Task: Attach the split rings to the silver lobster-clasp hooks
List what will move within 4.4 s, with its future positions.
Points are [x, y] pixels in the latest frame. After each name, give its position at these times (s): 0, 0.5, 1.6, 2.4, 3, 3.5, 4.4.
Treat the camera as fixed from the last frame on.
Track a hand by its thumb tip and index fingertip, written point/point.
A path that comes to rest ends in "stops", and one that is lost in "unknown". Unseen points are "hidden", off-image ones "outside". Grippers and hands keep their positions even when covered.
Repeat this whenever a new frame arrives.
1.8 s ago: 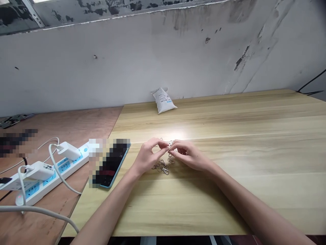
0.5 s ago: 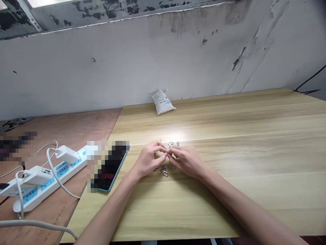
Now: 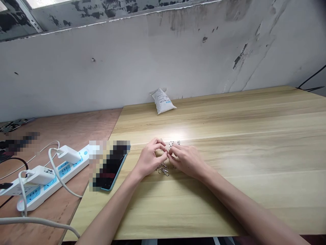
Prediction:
silver lobster-clasp hook: [169, 152] [167, 148] [169, 148] [168, 149] [171, 151] [170, 150] [172, 146]
left hand: [166, 152]/[168, 154] [164, 150]/[165, 151] [163, 149]/[165, 149] [165, 149]/[167, 149] [161, 146]/[163, 146] [163, 148]/[164, 148] [158, 147]/[159, 149]
right hand: [170, 153]/[172, 157] [173, 149]/[167, 149] [171, 149]/[169, 150] [169, 150]/[167, 153] [172, 152]/[172, 157] [172, 149]/[174, 153] [175, 149]/[171, 152]

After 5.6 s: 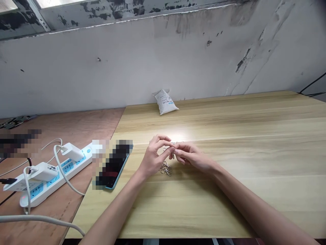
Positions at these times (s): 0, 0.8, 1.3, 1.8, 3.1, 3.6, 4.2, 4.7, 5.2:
silver lobster-clasp hook: [173, 152] [173, 148] [172, 148] [172, 148] [179, 146] hidden hidden hidden hidden
silver lobster-clasp hook: hidden hidden hidden hidden [161, 165] [170, 154] [171, 151] stops
left hand: [172, 148]/[175, 148] [172, 149]/[173, 151] [167, 150]/[169, 151] [167, 147]/[169, 148] [163, 160]/[160, 164] [169, 151]/[171, 154] stops
right hand: [175, 150]/[172, 158] [174, 148]/[175, 152] [175, 147]/[176, 147] [173, 150]/[173, 154] [180, 144]/[180, 147] [172, 155]/[166, 160] [171, 153]/[168, 151] [172, 151]/[170, 152] [173, 151]/[172, 154]

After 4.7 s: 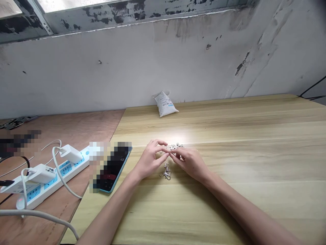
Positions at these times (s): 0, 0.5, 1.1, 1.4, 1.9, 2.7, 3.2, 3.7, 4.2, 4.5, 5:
silver lobster-clasp hook: [170, 154] [170, 154] [168, 157] [169, 154] [172, 151] [173, 155] [172, 151] [177, 152] [177, 153] hidden hidden
silver lobster-clasp hook: [167, 168] [167, 168] [167, 168] [167, 168] [167, 168] [167, 168] [167, 168] [167, 168] [168, 169] [175, 163] [173, 157]
left hand: [169, 154]/[171, 155] [169, 153]/[170, 157] [165, 152]/[166, 155] [166, 151]/[168, 152] [166, 151]/[168, 154] [168, 152]/[169, 154] [164, 155]/[166, 157] [167, 159]/[168, 159] [170, 169]/[171, 174] [172, 159]/[176, 161] [171, 152]/[171, 152]
right hand: [171, 154]/[169, 155] [172, 154]/[171, 157] [172, 156]/[168, 159] [170, 155]/[170, 158] [177, 151]/[177, 156] [175, 156]/[179, 163] [177, 151]/[172, 153] [179, 151]/[178, 152] [178, 151]/[178, 153] [174, 157]/[170, 158] [173, 156]/[173, 160]

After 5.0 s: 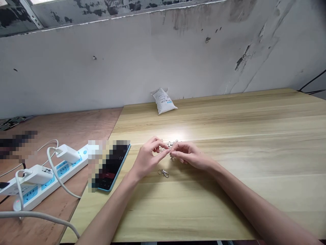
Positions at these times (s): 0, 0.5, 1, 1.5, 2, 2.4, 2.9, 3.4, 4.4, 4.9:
small silver split ring: [170, 150] [170, 150] [170, 150] [168, 150] [168, 148] [167, 149] [168, 150] [165, 151] [159, 147] hidden
left hand: [169, 150]/[170, 150] [169, 150]/[169, 150] [170, 150]/[172, 151] [166, 151]/[170, 152] [166, 150]/[170, 150] [164, 151]/[168, 151] [166, 149]/[169, 150] [163, 151]/[165, 153] [160, 147]/[162, 147] [161, 149]/[164, 149]
right hand: [172, 153]/[172, 157] [172, 151]/[172, 154] [171, 152]/[171, 155] [171, 153]/[171, 155] [172, 150]/[173, 153] [173, 151]/[170, 153] [170, 152]/[170, 157] [173, 151]/[168, 152] [174, 149]/[171, 147] [165, 166]/[166, 170]

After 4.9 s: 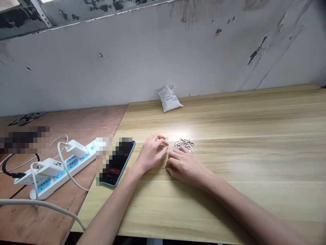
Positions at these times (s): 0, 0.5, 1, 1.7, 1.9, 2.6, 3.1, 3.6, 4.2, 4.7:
silver lobster-clasp hook: [169, 169] [175, 153] [175, 151] [174, 149] [174, 150] [174, 151] [174, 150] [174, 151] [174, 154] [174, 151]
small silver split ring: [165, 169] [173, 153] [172, 149] [172, 147] [172, 148] [172, 149] stops
left hand: [166, 147]/[169, 148] [172, 153]/[174, 155] [172, 149]/[173, 152] [173, 146]/[173, 151] [174, 148]/[174, 151] [173, 150]/[174, 152] [173, 149]/[173, 153] [174, 150]/[172, 154] [173, 153]/[171, 155] [171, 150]/[170, 152]
right hand: [170, 164]/[170, 168] [178, 152]/[178, 153] [175, 150]/[175, 150] [176, 151]/[174, 154] [177, 150]/[175, 154] [177, 152]/[177, 156] [176, 150]/[175, 154] [176, 150]/[176, 155] [175, 153]/[175, 157] [173, 148]/[174, 147]

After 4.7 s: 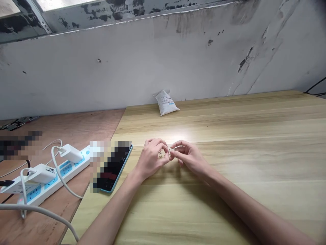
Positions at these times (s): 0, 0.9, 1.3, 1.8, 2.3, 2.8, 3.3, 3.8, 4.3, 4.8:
left hand: [168, 153]/[167, 155] [168, 154]/[167, 155] [167, 153]/[167, 155] [163, 154]/[163, 156] [129, 155]/[128, 146] [122, 170]/[119, 154] [161, 157]/[163, 155] [166, 153]/[166, 157] [166, 150]/[168, 147] [166, 149]/[167, 149]
right hand: [170, 151]/[171, 150] [173, 151]/[173, 153] [176, 151]/[176, 155] [171, 159]/[170, 162] [173, 157]/[171, 159] [173, 157]/[171, 158] [173, 156]/[172, 159] [172, 156]/[174, 160] [171, 153]/[170, 155] [174, 151]/[168, 149]

